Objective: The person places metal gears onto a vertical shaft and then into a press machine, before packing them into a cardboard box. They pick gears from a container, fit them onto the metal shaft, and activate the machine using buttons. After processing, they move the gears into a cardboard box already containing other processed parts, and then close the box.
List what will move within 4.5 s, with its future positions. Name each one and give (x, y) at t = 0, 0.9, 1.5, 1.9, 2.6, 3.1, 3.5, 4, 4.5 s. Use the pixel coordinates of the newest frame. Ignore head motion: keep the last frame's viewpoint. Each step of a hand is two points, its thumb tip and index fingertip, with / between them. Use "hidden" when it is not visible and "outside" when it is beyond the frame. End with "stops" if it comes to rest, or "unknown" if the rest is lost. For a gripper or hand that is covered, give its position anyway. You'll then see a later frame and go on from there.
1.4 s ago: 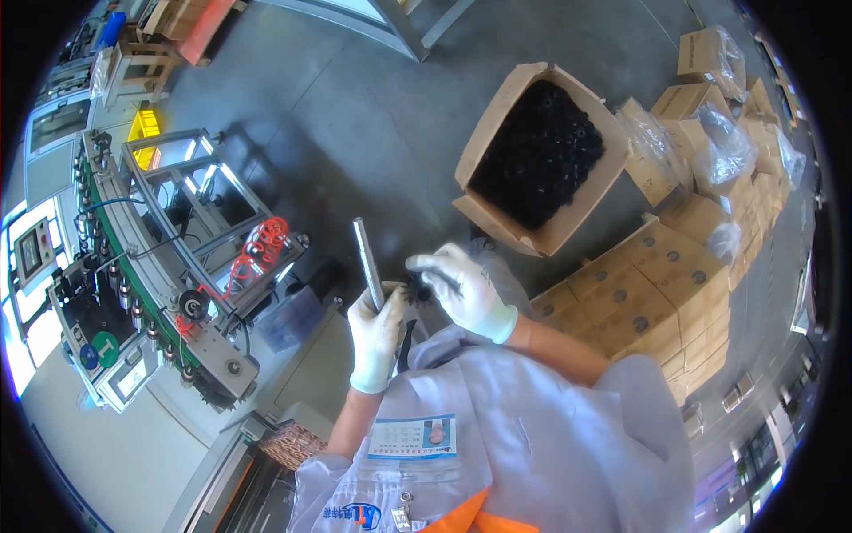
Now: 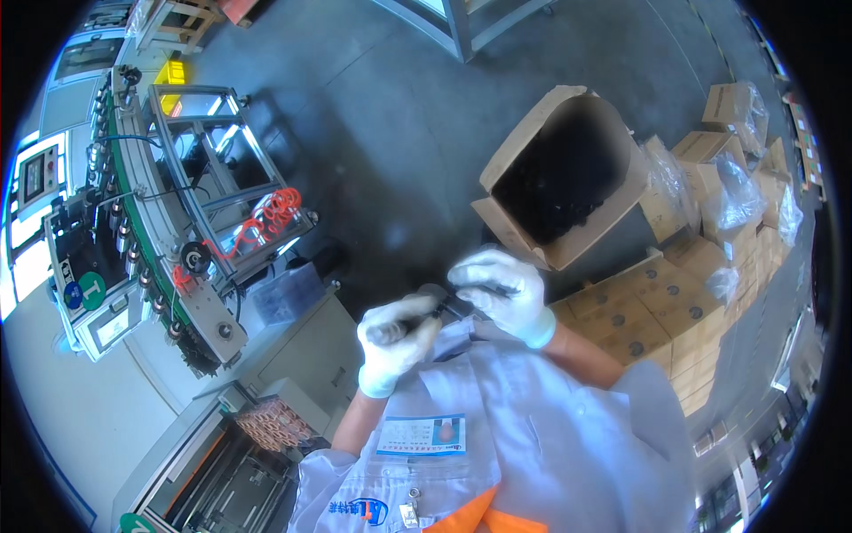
metal shaft: (397, 329) (396, 324) (355, 336) (297, 405) (370, 482) (362, 489) (359, 485) (379, 481) (363, 485)
black toothed gear: (453, 301) (435, 291) (378, 340) (303, 398) (288, 451) stops
left hand: (430, 323)/(427, 305) (441, 331)/(424, 310) (373, 367)/(363, 341) (308, 413)/(306, 406) (361, 470)/(362, 467) (354, 482)/(356, 477) (352, 477)/(354, 474) (373, 473)/(374, 472) (357, 476)/(359, 474)
right hand: (462, 294)/(454, 278) (444, 305)/(424, 268) (361, 344)/(355, 317) (296, 409)/(293, 392) (291, 450)/(289, 448) (279, 454)/(276, 451) (215, 413)/(211, 412) (223, 400)/(218, 399) (203, 410)/(200, 407)

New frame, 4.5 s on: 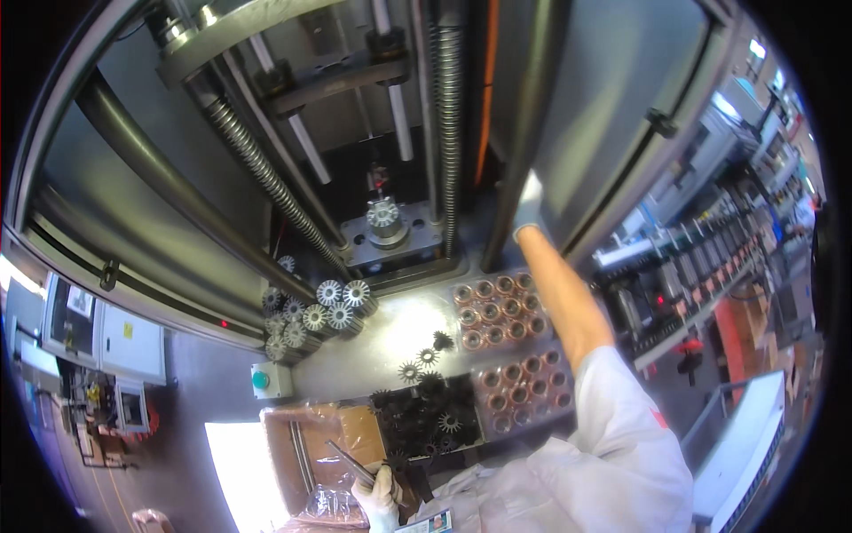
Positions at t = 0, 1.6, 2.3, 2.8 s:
metal shaft: (353, 465) (379, 445) (353, 454) (355, 459)
black toothed gear: (442, 341) (443, 343) (416, 311) (388, 196)
left hand: (384, 469)/(387, 471) (408, 456)/(413, 451) (382, 462)/(387, 458) (383, 467)/(385, 461)
right hand: (514, 170)/(512, 161) (455, 349)/(449, 332) (421, 312)/(408, 297) (392, 196)/(385, 186)

